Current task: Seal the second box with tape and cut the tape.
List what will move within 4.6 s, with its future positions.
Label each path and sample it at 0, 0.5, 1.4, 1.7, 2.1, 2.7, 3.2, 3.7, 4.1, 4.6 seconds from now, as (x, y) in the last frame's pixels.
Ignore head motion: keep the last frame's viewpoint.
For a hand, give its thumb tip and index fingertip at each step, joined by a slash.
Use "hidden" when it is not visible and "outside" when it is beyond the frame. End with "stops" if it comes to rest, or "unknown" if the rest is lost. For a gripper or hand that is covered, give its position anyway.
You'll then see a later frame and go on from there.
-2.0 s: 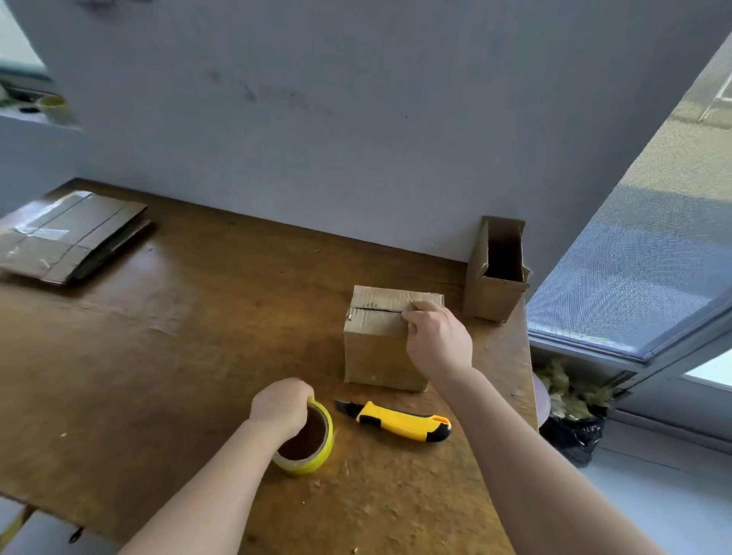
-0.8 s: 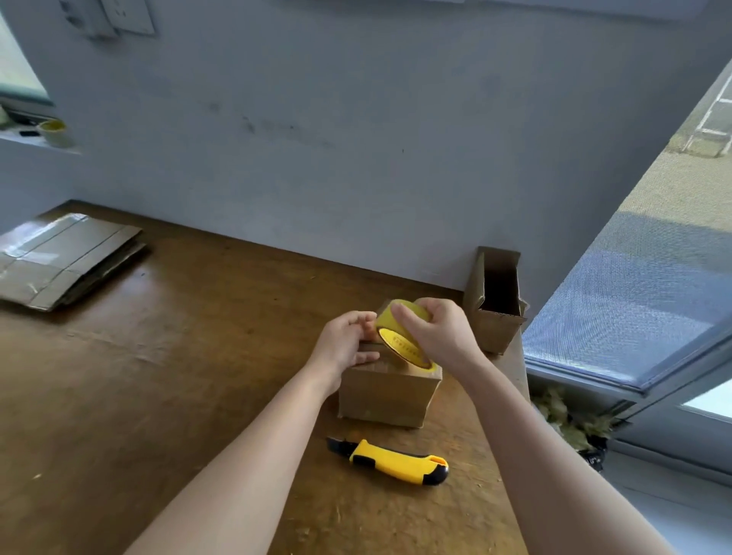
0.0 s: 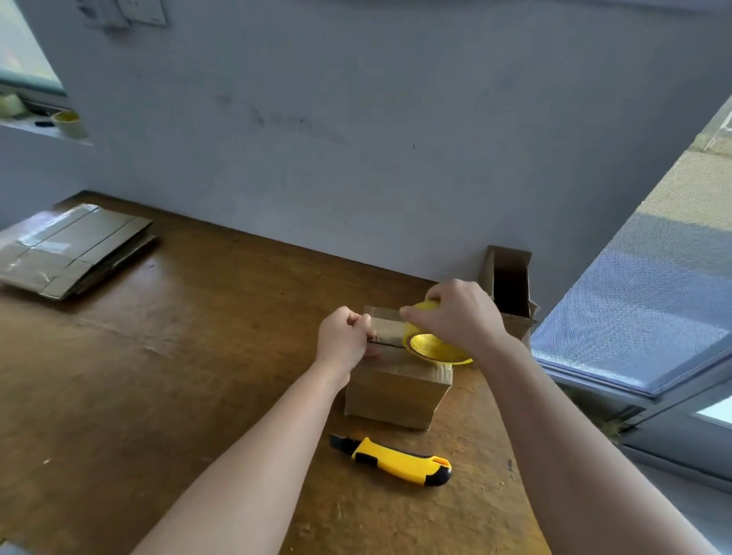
yellow tape roll: (435, 336) (400, 349) (406, 333) (403, 326) (400, 320) (401, 321) (400, 322) (372, 349) (374, 349) (449, 366)
small cardboard box: (396, 372) (396, 372) (396, 372) (396, 372) (396, 372) (398, 361) (400, 363) (371, 395) (371, 394) (371, 388)
left hand: (363, 313)/(367, 324) (336, 334)/(340, 347) (352, 325)/(353, 337) (345, 324)/(350, 330) (354, 331)/(356, 338) (352, 326)/(352, 316) (366, 312)/(376, 309) (333, 339)/(343, 329) (332, 337)/(346, 341) (336, 336)/(340, 337)
right hand: (399, 302)/(430, 313) (374, 313)/(391, 322) (386, 309)/(404, 326) (381, 303)/(399, 315) (378, 299)/(401, 311) (378, 299)/(398, 308) (376, 295)/(397, 313) (341, 316)/(363, 334) (353, 313)/(371, 338) (404, 339)/(441, 350)

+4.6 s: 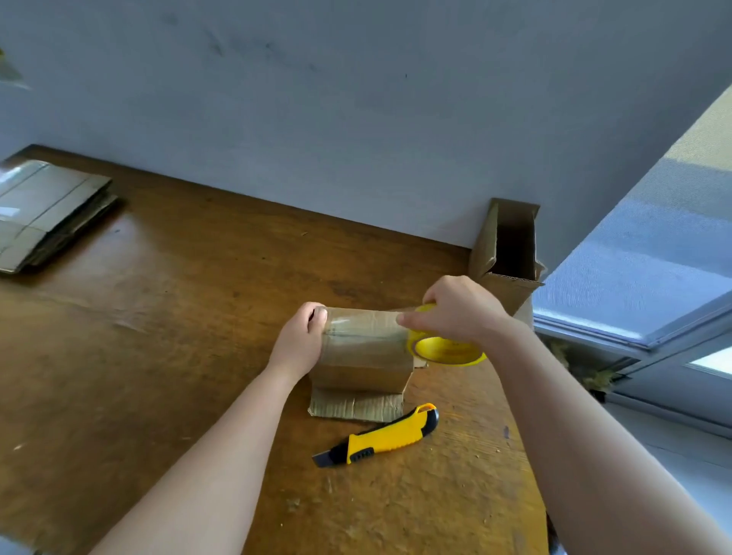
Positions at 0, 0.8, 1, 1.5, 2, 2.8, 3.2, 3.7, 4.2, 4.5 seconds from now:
yellow tape roll: (445, 340) (446, 353) (444, 361) (445, 365) (381, 368) (332, 386) (327, 381) (325, 380) (320, 381) (300, 384)
small cardboard box: (361, 360) (362, 361) (362, 361) (358, 359) (321, 339) (292, 323) (292, 322) (282, 314) stops
left hand: (320, 307)/(326, 307) (321, 308)/(326, 311) (326, 308)/(326, 312) (411, 352)/(396, 315) (318, 316)/(310, 285) (317, 334)/(290, 278) (316, 342)/(294, 276) (270, 334)/(267, 333) (305, 355)/(298, 347) (288, 351)/(287, 345)
right hand: (396, 310)/(436, 322) (402, 315)/(441, 337) (402, 323)/(435, 346) (401, 324)/(435, 349) (372, 349)/(371, 360) (311, 346)/(323, 368) (307, 386)/(314, 374) (309, 378)/(315, 363) (321, 403)/(315, 382) (353, 448)/(361, 416)

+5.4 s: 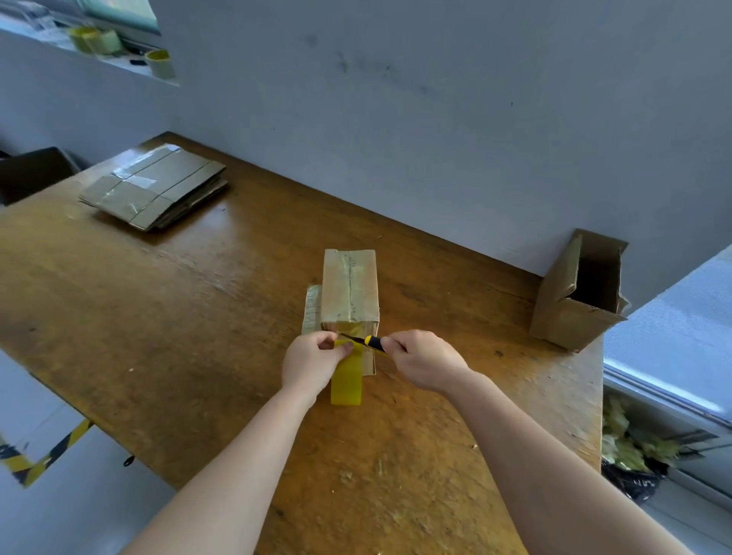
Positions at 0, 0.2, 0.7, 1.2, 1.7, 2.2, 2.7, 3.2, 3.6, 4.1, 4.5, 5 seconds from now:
yellow tape roll: (347, 373) (346, 373) (345, 376) (338, 379) (338, 381) (338, 389) (333, 405) (331, 423) (332, 415) stops
yellow and black utility knife: (400, 349) (397, 343) (400, 333) (415, 385) (409, 397) stops
small cardboard box: (347, 304) (347, 304) (347, 304) (347, 304) (350, 304) (350, 304) (350, 302) (351, 303) (353, 303) (350, 304) (344, 283) (364, 288)
left hand: (351, 338)/(337, 331) (351, 341)/(342, 337) (352, 345)/(338, 341) (349, 343)/(337, 340) (350, 344)/(337, 338) (348, 346)/(336, 341) (359, 375)/(352, 372) (367, 399)/(369, 387) (350, 327)/(335, 276) (351, 332)/(329, 279) (343, 307)/(313, 262) (342, 292)/(338, 295)
right hand: (385, 334)/(392, 361) (381, 327)/(384, 344) (370, 322)/(385, 334) (389, 374)/(402, 374) (339, 329)/(348, 291) (340, 331)/(345, 301) (359, 326)/(349, 290) (363, 327)/(358, 290) (356, 331)/(363, 293) (355, 332)/(363, 296) (390, 307)/(397, 303) (383, 281)/(398, 272)

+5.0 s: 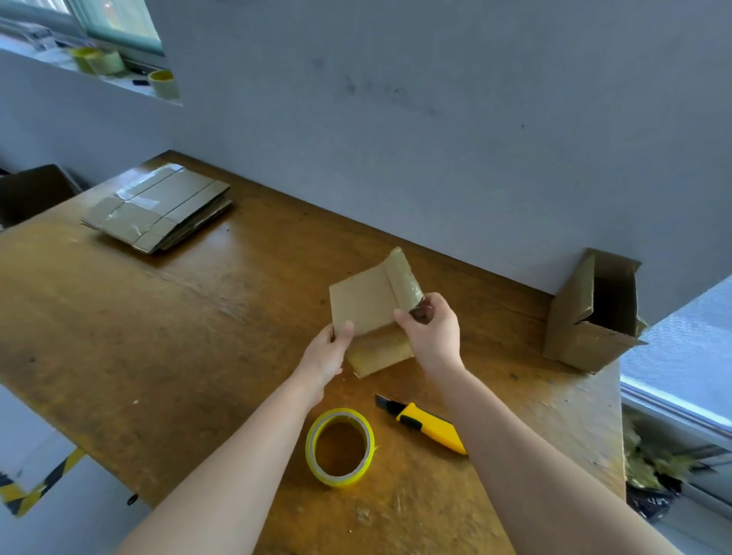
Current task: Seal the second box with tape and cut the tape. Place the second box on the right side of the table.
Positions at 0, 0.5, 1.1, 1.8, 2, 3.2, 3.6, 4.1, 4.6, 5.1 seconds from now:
small cardboard box: (375, 311) (364, 323) (406, 314) (521, 297) stops
left hand: (355, 320)/(349, 320) (361, 314)/(339, 311) (374, 300)/(368, 287) (504, 277)/(499, 261) (516, 275)/(509, 259) (246, 280)/(241, 262) (42, 288)/(43, 279) outside (58, 241)/(59, 238) (96, 219)/(91, 216)
right hand: (398, 308)/(412, 298) (370, 330)/(363, 322) (438, 314)/(448, 307) (568, 302)/(565, 298) (567, 298)/(562, 294) (350, 287)/(357, 254) (169, 288)/(175, 256) (91, 272)/(103, 246) (126, 243)/(141, 230) (143, 226)/(173, 223)

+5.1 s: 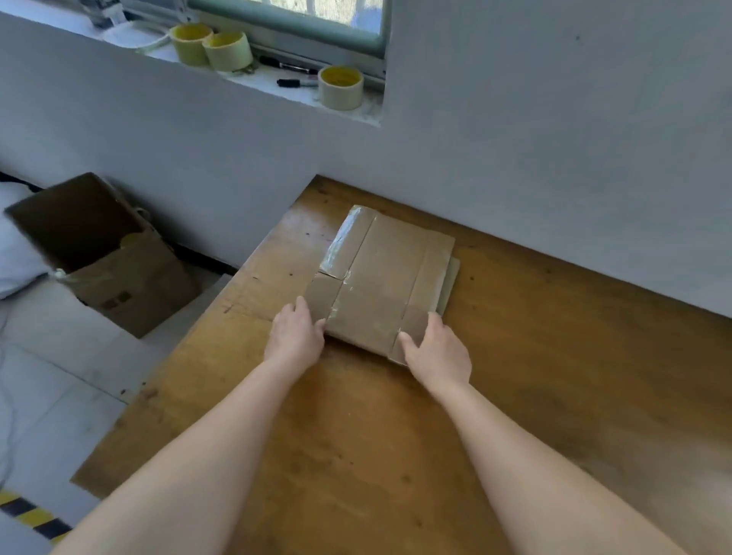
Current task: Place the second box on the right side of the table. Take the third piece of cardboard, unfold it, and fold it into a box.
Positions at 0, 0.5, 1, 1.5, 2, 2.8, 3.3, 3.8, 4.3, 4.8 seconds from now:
larger cardboard box: (380, 284) (402, 307) (588, 398) outside outside outside outside outside outside outside
left hand: (321, 315)/(300, 306) (340, 323)/(341, 330) (501, 438)/(509, 453) (719, 550)/(690, 534) outside outside outside outside outside outside
right hand: (403, 327)/(430, 314) (466, 346)/(472, 343) (705, 465)/(715, 449) outside outside outside outside outside outside outside

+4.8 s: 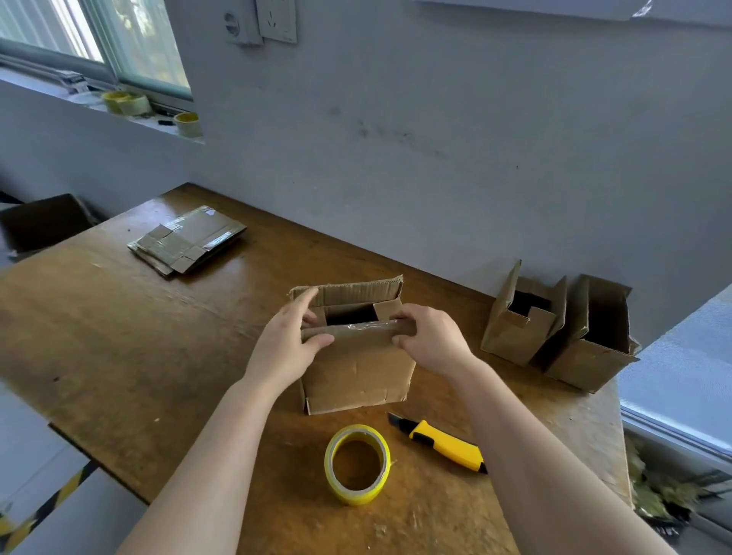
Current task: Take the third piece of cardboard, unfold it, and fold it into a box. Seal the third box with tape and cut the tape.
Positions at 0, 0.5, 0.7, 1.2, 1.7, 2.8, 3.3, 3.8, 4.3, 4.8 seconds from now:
yellow tape roll: (357, 463) (357, 463) (357, 463) (359, 465) (370, 399) (359, 314) (358, 315) (370, 314) (362, 309) (353, 311)
left hand: (332, 333)/(313, 284) (321, 338)/(313, 321) (309, 331)/(313, 319) (364, 439)/(363, 407) (356, 371)/(358, 365) (315, 323)/(324, 307) (323, 301)/(325, 315) (299, 313)/(302, 324) (270, 328)/(275, 332) (279, 347)/(285, 350)
right hand: (395, 334)/(390, 313) (383, 329)/(369, 303) (376, 333)/(371, 310) (374, 335)/(372, 312) (376, 337)/(373, 311) (337, 299)/(355, 312) (327, 293)/(345, 298) (334, 300)/(364, 305) (332, 273)/(370, 294) (322, 275)/(353, 293)

